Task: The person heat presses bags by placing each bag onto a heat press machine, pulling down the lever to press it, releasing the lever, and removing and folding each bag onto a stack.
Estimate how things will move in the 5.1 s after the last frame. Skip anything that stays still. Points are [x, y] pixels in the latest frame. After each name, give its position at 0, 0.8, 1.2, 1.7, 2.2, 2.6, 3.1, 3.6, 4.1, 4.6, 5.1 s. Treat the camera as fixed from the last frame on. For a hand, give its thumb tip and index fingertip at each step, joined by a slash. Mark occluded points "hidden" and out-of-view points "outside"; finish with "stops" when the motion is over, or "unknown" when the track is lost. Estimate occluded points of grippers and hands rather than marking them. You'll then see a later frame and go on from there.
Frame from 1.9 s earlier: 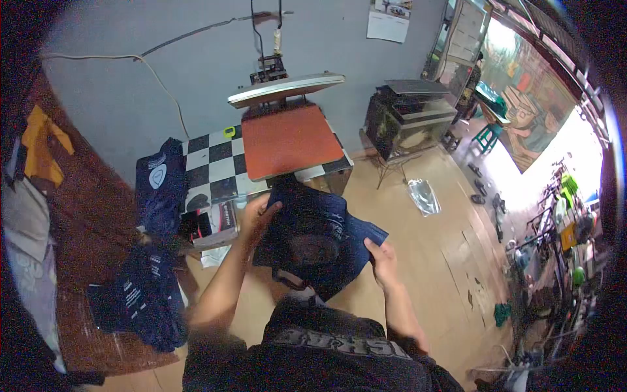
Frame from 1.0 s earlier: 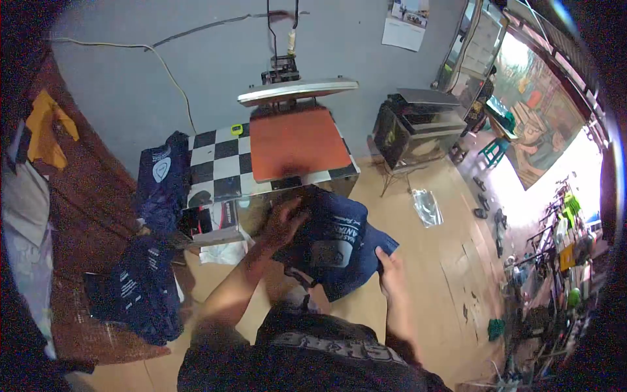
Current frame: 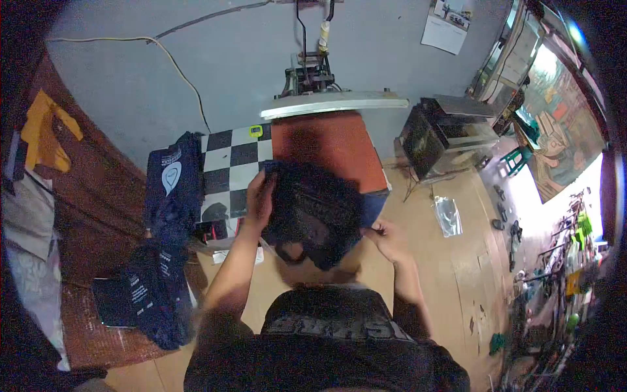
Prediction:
navy tote bag with white logo: [315, 214] [333, 172] [329, 174] [328, 181] [329, 184] [329, 191] [337, 190] [337, 179] [331, 156] stops
left hand: [271, 175]/[276, 170] [291, 144]/[284, 145] [290, 154]/[283, 151] [291, 162]/[277, 153] [293, 222]/[283, 214] [301, 237]/[297, 232] [298, 237]/[295, 228] [299, 216]/[294, 209] [296, 186]/[291, 183] [293, 178]/[288, 177] [291, 179]/[286, 176]
right hand: [365, 226]/[364, 221] [370, 151]/[371, 150] [360, 161]/[363, 151] [359, 168]/[361, 158] [372, 209]/[372, 201] [369, 224]/[371, 216] [382, 228]/[378, 224] [387, 209]/[383, 207] [387, 192]/[382, 181] [378, 176]/[376, 171] [376, 175]/[377, 170]

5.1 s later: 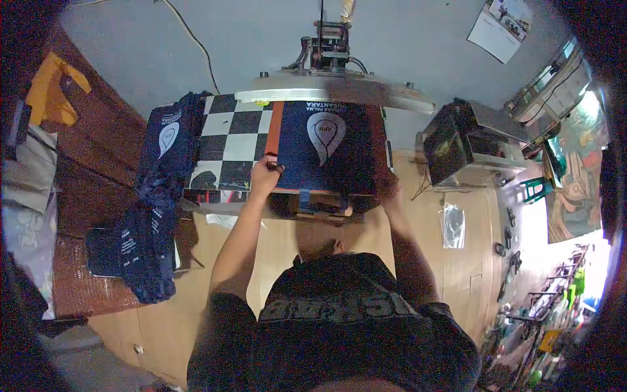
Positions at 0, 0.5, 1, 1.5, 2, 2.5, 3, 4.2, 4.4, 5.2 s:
left hand: [280, 168]/[276, 163] [284, 168]/[279, 163] [281, 172]/[278, 165] [284, 168]/[276, 159] [303, 190]/[293, 166] [339, 126]/[339, 120] outside outside outside outside
right hand: [380, 180]/[382, 174] [381, 178]/[383, 172] [382, 177]/[380, 174] [388, 178]/[382, 174] [367, 191]/[373, 172] [400, 188]/[386, 172] [417, 84]/[406, 59] outside stops

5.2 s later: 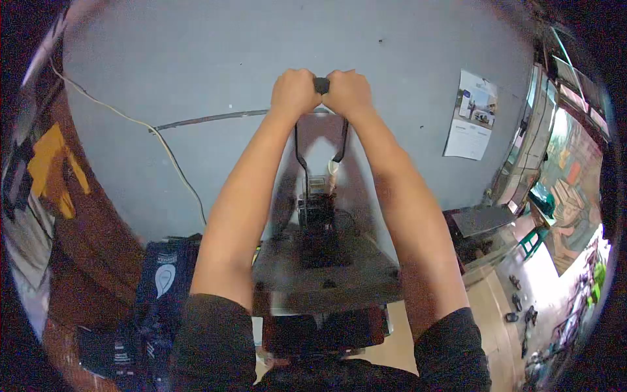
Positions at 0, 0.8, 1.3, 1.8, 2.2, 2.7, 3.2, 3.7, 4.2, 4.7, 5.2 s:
heat press upper plate with lever: [321, 255] [326, 267] [325, 279] [324, 289] [325, 295] [324, 302] [323, 303] [319, 300] [321, 296] stops
left hand: [317, 91]/[308, 88] [324, 118]/[316, 109] [325, 163]/[321, 154] [324, 237]/[321, 222] [323, 270]/[320, 265] [325, 291]/[323, 281] [323, 325]/[324, 325] [325, 338]/[321, 339] [325, 343]/[323, 339] [331, 346]/[330, 339] [330, 342]/[326, 341]
right hand: [329, 92]/[334, 85] [336, 117]/[342, 112] [344, 164]/[345, 157] [345, 231]/[350, 224] [343, 267]/[348, 257] [342, 297]/[349, 289] [341, 318]/[346, 313] [336, 331]/[341, 327] [334, 332]/[340, 325] [341, 342]/[340, 326] [336, 335]/[341, 327]

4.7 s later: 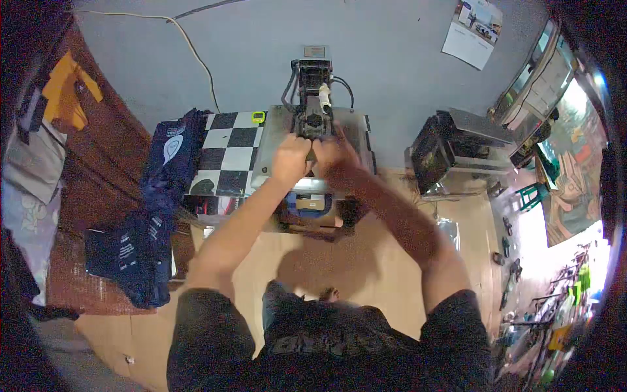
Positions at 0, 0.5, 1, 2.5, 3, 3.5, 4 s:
left hand: [309, 155]/[308, 143] [310, 157]/[307, 160] [304, 167]/[298, 163] stops
right hand: [321, 160]/[320, 141] [319, 162]/[324, 156] [313, 162]/[322, 161] [312, 169]/[317, 166] [314, 172]/[320, 169] [314, 171]/[318, 165] [313, 175]/[320, 172]

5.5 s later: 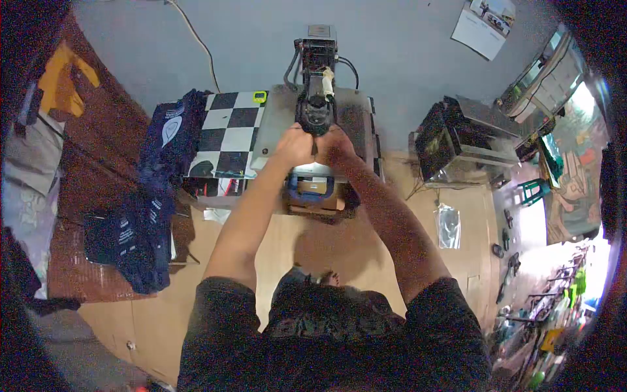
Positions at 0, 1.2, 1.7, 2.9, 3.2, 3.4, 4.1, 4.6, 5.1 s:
left hand: [311, 152]/[305, 147] [314, 147]/[306, 149] [313, 143]/[308, 148] [314, 153]/[318, 136] [319, 88]/[304, 95] [318, 92]/[304, 107] [316, 95]/[312, 106] [316, 97]/[308, 104] [316, 96]/[306, 104]
right hand: [316, 154]/[321, 148] [318, 150]/[322, 143] [317, 151]/[323, 142] [317, 95]/[324, 93] [317, 95]/[324, 101] [317, 102]/[328, 109] [319, 105]/[321, 102] [319, 109]/[330, 115] [314, 100]/[332, 109]

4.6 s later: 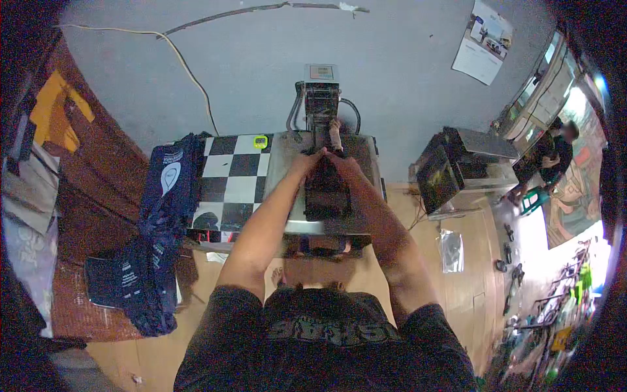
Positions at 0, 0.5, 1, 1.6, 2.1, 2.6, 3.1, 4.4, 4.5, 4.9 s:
heat press upper plate with lever: [325, 179] [326, 181] [325, 180] [332, 168] [335, 163] [336, 150] [336, 140] [323, 113] [324, 112] [323, 106]
left hand: [323, 150]/[314, 155] [324, 149]/[312, 157] [314, 153]/[308, 157] [324, 110]/[312, 113] [368, 102]/[339, 106] [363, 34]/[327, 44] [331, 2]/[326, 13] outside stops
right hand: [325, 161]/[336, 166] [322, 156]/[341, 163] [336, 153]/[338, 155] [353, 116]/[348, 116] [344, 100]/[348, 106] [377, 8]/[361, 20] [365, 6]/[359, 9] outside stops

